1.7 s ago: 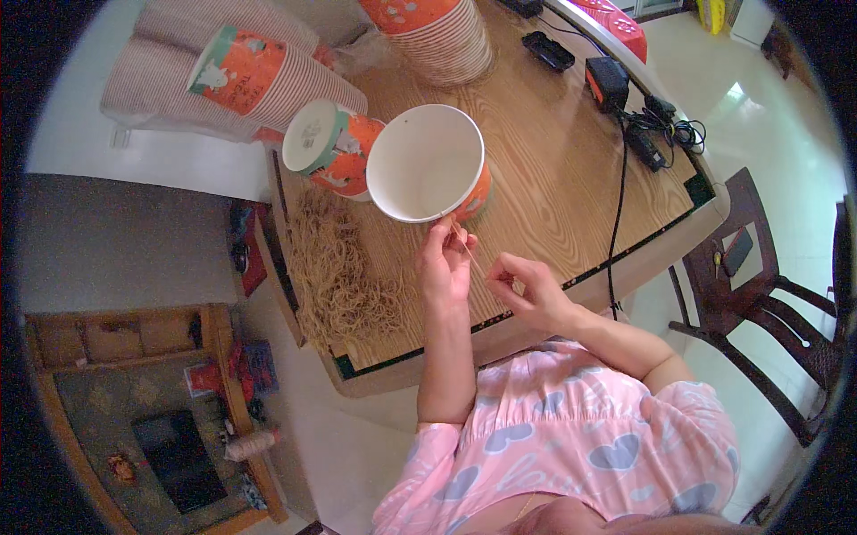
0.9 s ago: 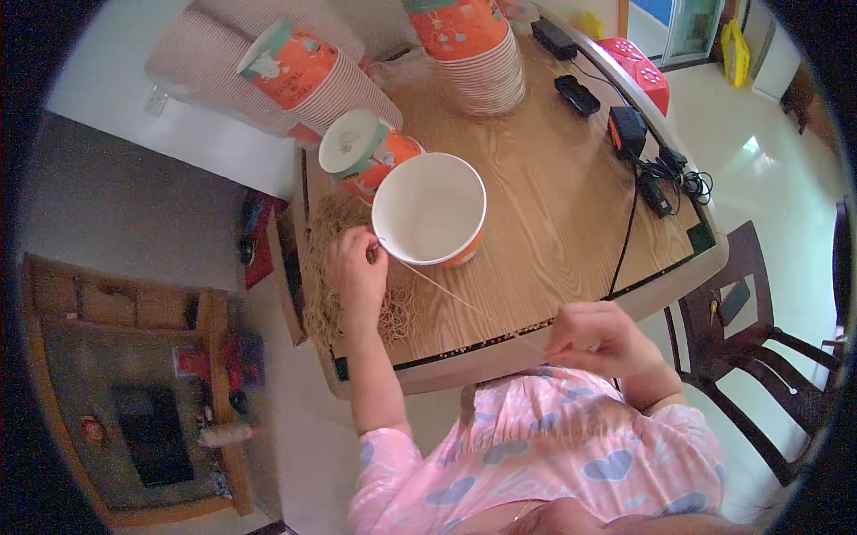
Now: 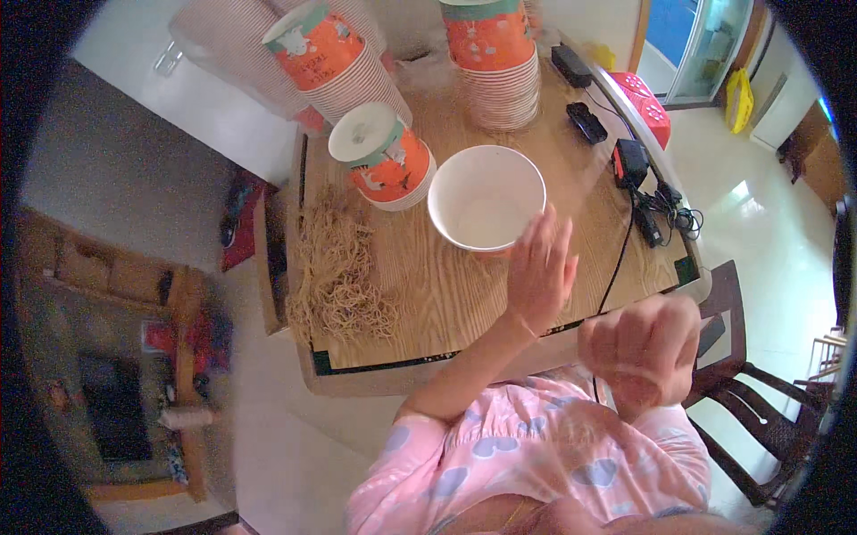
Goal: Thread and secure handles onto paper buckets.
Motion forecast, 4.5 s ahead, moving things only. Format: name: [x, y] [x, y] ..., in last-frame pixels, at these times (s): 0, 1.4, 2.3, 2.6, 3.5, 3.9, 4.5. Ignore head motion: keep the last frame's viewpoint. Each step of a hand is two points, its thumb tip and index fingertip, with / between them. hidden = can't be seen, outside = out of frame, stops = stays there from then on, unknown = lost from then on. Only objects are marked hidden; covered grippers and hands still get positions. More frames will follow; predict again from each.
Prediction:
orange paper bucket with white interior: [486, 198] [507, 287] [498, 297] stops
piece of jute twine: [538, 336] [482, 280] [531, 280] [585, 265] [507, 290] stops
left hand: [569, 258]/[563, 219] [450, 305]/[434, 280] [440, 302]/[461, 264] [446, 297]/[465, 257] [443, 304]/[462, 260] stops
right hand: [657, 415]/[649, 387] [514, 312]/[506, 306] [759, 309]/[755, 316] [755, 344]/[745, 352] [520, 349]/[508, 337] [518, 352]/[507, 336] [513, 355]/[499, 342]

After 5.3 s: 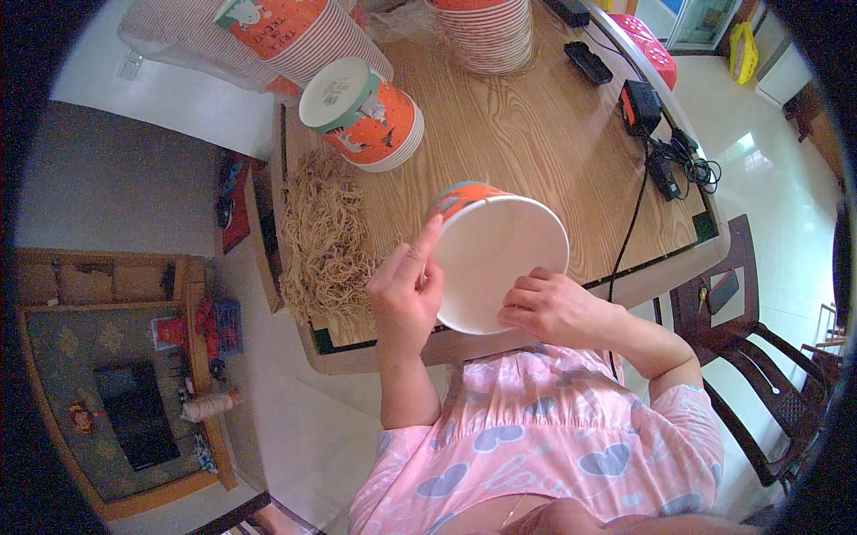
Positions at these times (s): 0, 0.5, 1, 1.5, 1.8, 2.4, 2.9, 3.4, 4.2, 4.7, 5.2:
orange paper bucket with white interior: [498, 258] [430, 225] [429, 218] [431, 217] [428, 220] [447, 212] [408, 271] [387, 266] [429, 220] [422, 226] [422, 226]
piece of jute twine: [516, 241] [445, 213] [487, 246] [483, 254] [484, 259] [500, 265] [487, 286] [476, 315] [466, 307] [460, 310] [452, 277]
left hand: [429, 263]/[435, 217] [420, 267]/[400, 247] [470, 281]/[465, 267] [481, 263]/[470, 256] [498, 293]/[495, 283] [500, 280]/[489, 272] [502, 300]/[491, 281] [457, 295]/[449, 286] [443, 252]/[437, 227] [475, 246]/[455, 188] [482, 346]/[483, 341]
right hand: [525, 327]/[512, 317] [491, 275]/[478, 267] [510, 277]/[508, 261] [483, 286]/[479, 275] [485, 285]/[479, 270] [488, 283]/[486, 276] [491, 299]/[491, 289] [515, 360]/[513, 354] [514, 332]/[514, 325] [498, 329]/[500, 323] [485, 313]/[486, 308]

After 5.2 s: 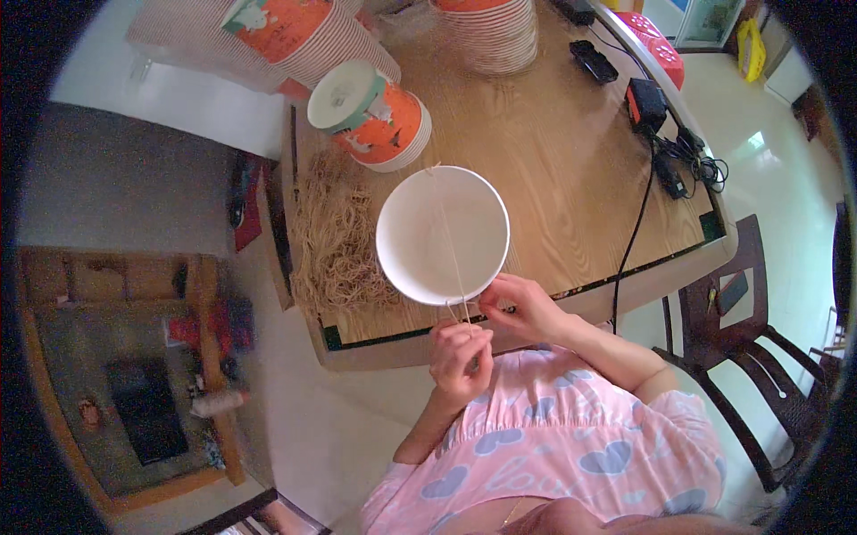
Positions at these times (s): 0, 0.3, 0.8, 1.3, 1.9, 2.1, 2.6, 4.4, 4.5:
piece of jute twine: [458, 274] [447, 274] [478, 245] [434, 242] [453, 235] [465, 234] [484, 248] [470, 230] [470, 230]
left hand: [487, 343]/[487, 337] [448, 314]/[447, 299] [491, 294]/[487, 284] [441, 284]/[452, 276] [470, 273]/[480, 264] [478, 271]/[489, 265] [480, 275]/[489, 275] [488, 298]/[493, 278] [489, 299]/[492, 277]
right hand: [490, 310]/[492, 305] [490, 306]/[491, 302] [500, 291]/[498, 282] [506, 287]/[503, 281] [502, 280]/[499, 273] [503, 283]/[498, 280] [512, 277]/[509, 282] [506, 277]/[504, 273] [506, 275]/[504, 274]

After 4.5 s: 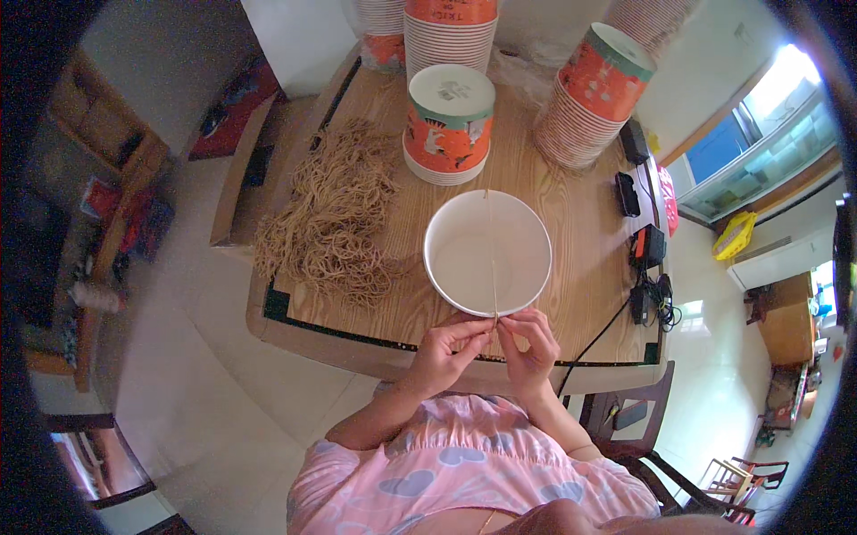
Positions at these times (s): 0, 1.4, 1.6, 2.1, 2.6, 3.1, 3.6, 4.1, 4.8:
piece of jute twine: [494, 274] [475, 275] stops
left hand: [483, 339]/[491, 322] [489, 320]/[487, 321] [492, 324]/[490, 321] [484, 331]/[481, 324] [483, 332]/[483, 325] [482, 330]/[479, 321] [480, 319]/[479, 317] [479, 320]/[477, 324] [486, 317]/[489, 349]

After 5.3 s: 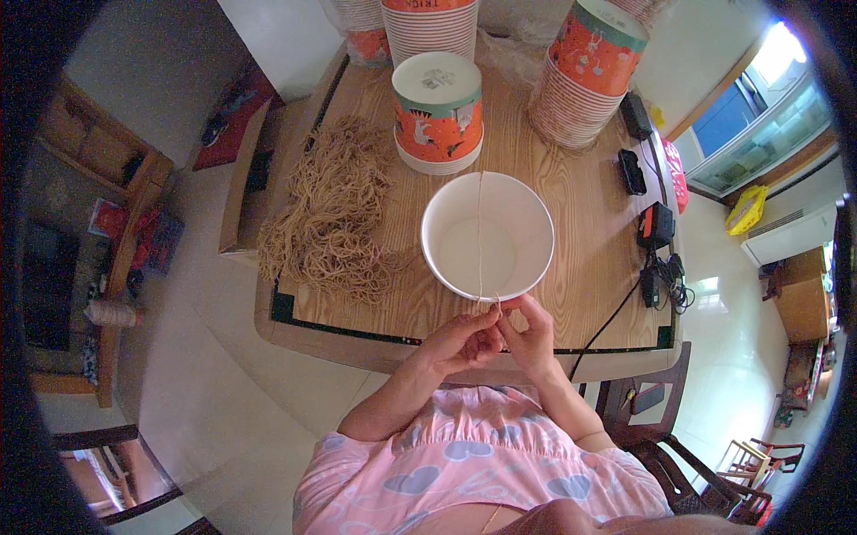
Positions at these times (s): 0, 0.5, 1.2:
left hand: [488, 308]/[494, 342] [489, 311]/[493, 322] [483, 313]/[482, 306]

